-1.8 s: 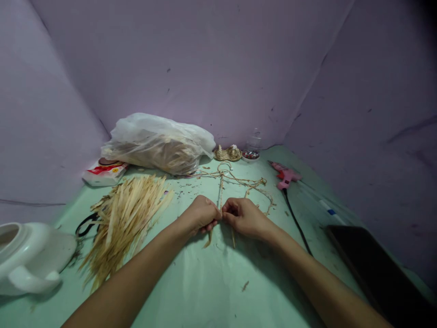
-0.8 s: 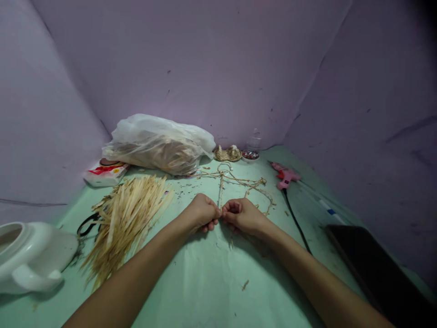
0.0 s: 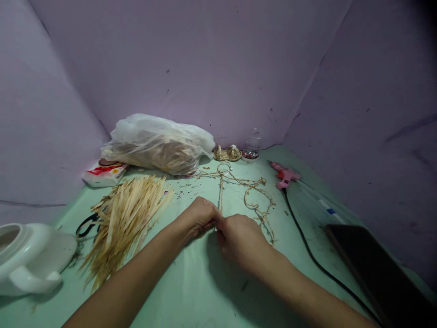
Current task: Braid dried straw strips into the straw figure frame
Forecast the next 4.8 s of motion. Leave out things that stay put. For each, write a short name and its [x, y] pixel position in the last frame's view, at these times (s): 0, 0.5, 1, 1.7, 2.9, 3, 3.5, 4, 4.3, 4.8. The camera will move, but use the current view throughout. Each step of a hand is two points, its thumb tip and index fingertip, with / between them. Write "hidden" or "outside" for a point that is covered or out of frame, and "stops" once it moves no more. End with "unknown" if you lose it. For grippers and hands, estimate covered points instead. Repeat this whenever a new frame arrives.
left hand: [220, 220]/[221, 219] [220, 219]/[220, 219] [214, 219]/[216, 222] [221, 215]/[219, 221] [227, 233]/[226, 236] [219, 216]/[219, 221] [217, 219]/[218, 219] [218, 221]/[218, 222] [217, 221]/[217, 222] [221, 220]/[221, 220]
right hand: [225, 240]/[223, 239] [223, 217]/[223, 221] [223, 218]/[225, 220] [221, 216]/[225, 220] [222, 218]/[222, 218] [222, 218]/[222, 218] [224, 217]/[222, 221] [229, 219]/[228, 223] [220, 225]/[221, 228] [226, 213]/[225, 215]

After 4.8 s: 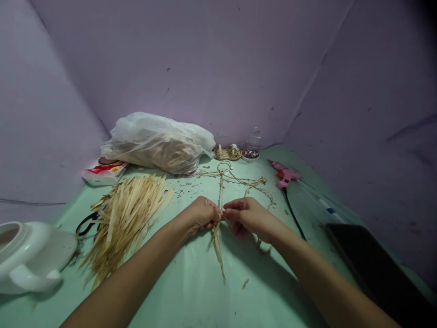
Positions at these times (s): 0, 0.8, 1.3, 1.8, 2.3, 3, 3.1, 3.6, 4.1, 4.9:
left hand: [222, 219]/[222, 219] [217, 222]/[217, 226] [227, 230]/[227, 234] [222, 222]/[224, 225] [221, 222]/[223, 223] [224, 222]/[225, 222] [223, 223]/[224, 222] [219, 224]/[220, 228] [180, 195]/[180, 196] [177, 198]/[177, 199]
right hand: [227, 212]/[225, 214] [224, 221]/[226, 221] [227, 221]/[226, 221] [225, 219]/[226, 220] [233, 220]/[227, 222] [235, 220]/[234, 224] [231, 217]/[229, 220] [224, 221]/[226, 222] stops

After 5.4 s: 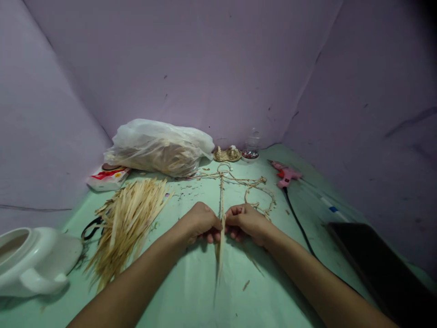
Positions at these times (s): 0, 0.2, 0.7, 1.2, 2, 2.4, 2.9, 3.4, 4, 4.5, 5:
dried straw strip: [221, 248] [223, 254] [227, 250] [227, 253] [240, 253] [244, 260] [242, 251] [242, 256] [245, 257] hidden hidden
left hand: [223, 229]/[223, 233] [221, 231]/[221, 234] [218, 225]/[217, 218] [219, 225]/[217, 225] [219, 220]/[216, 225] [227, 236]/[229, 233] [226, 227]/[230, 224] [225, 225]/[225, 226] [226, 224]/[223, 225] [225, 226]/[224, 226] [223, 227]/[222, 227]
right hand: [225, 223]/[223, 224] [224, 222]/[223, 223] [224, 222]/[223, 222] [224, 221]/[224, 221] [224, 221]/[225, 221] [225, 221]/[225, 220] [226, 221]/[226, 222] [226, 220]/[229, 223] [229, 221]/[229, 225] [231, 225]/[232, 232] [229, 237]/[227, 241]

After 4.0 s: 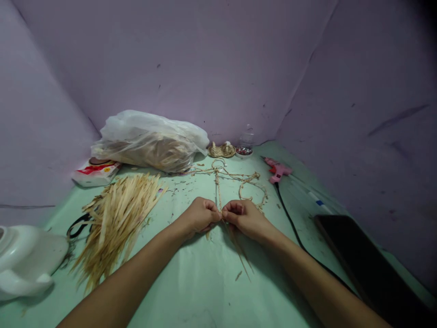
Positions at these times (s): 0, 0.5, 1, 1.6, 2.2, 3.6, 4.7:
left hand: [221, 218]/[217, 219] [220, 220]/[218, 220] [217, 221]/[216, 221] [220, 220]/[219, 222] [219, 220]/[221, 220] [211, 209]/[214, 210] [218, 220]/[218, 220]
right hand: [223, 215]/[223, 219] [225, 220]/[226, 226] [223, 231]/[221, 235] [222, 222]/[217, 214] [228, 211]/[221, 204] [219, 215]/[221, 219] [225, 219]/[224, 223]

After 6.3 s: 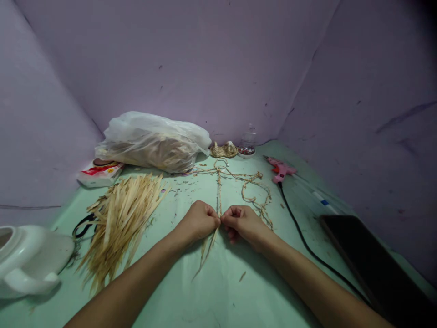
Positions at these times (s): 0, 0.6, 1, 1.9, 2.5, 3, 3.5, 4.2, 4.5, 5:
left hand: [216, 224]/[219, 227] [216, 224]/[216, 229] [224, 238]/[223, 244] [218, 224]/[219, 227] [220, 225]/[220, 224] [216, 226]/[220, 227] [219, 234]/[219, 240] [223, 228]/[224, 227] [218, 223]/[216, 224] [218, 224]/[217, 227]
right hand: [222, 221]/[225, 220] [220, 219]/[224, 221] [220, 217]/[224, 221] [228, 222]/[224, 223] [225, 237]/[225, 243] [221, 221]/[222, 224] [221, 223]/[222, 224] [219, 220]/[222, 221] [218, 219]/[222, 223] [220, 221]/[223, 225]

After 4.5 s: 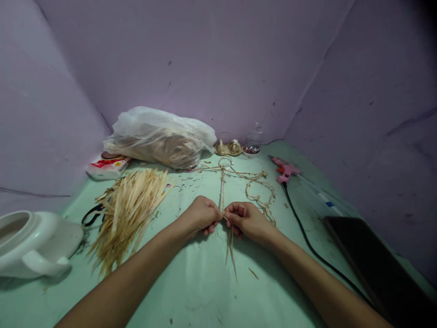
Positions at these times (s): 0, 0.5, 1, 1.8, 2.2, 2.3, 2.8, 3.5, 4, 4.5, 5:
dried straw strip: hidden hidden hidden hidden hidden hidden hidden hidden [161, 186] [178, 200] hidden
left hand: [222, 219]/[220, 219] [222, 219]/[221, 222] [222, 221]/[222, 223] [222, 221]/[223, 221] [222, 221]/[222, 224] [221, 221]/[221, 224] [185, 193]/[185, 196] [170, 189]/[170, 190] [169, 167]/[167, 170] [184, 175]/[181, 180] [178, 190]/[178, 191]
right hand: [223, 215]/[226, 219] [224, 216]/[226, 221] [231, 222]/[230, 227] [231, 214]/[228, 210] [225, 219]/[228, 220] stops

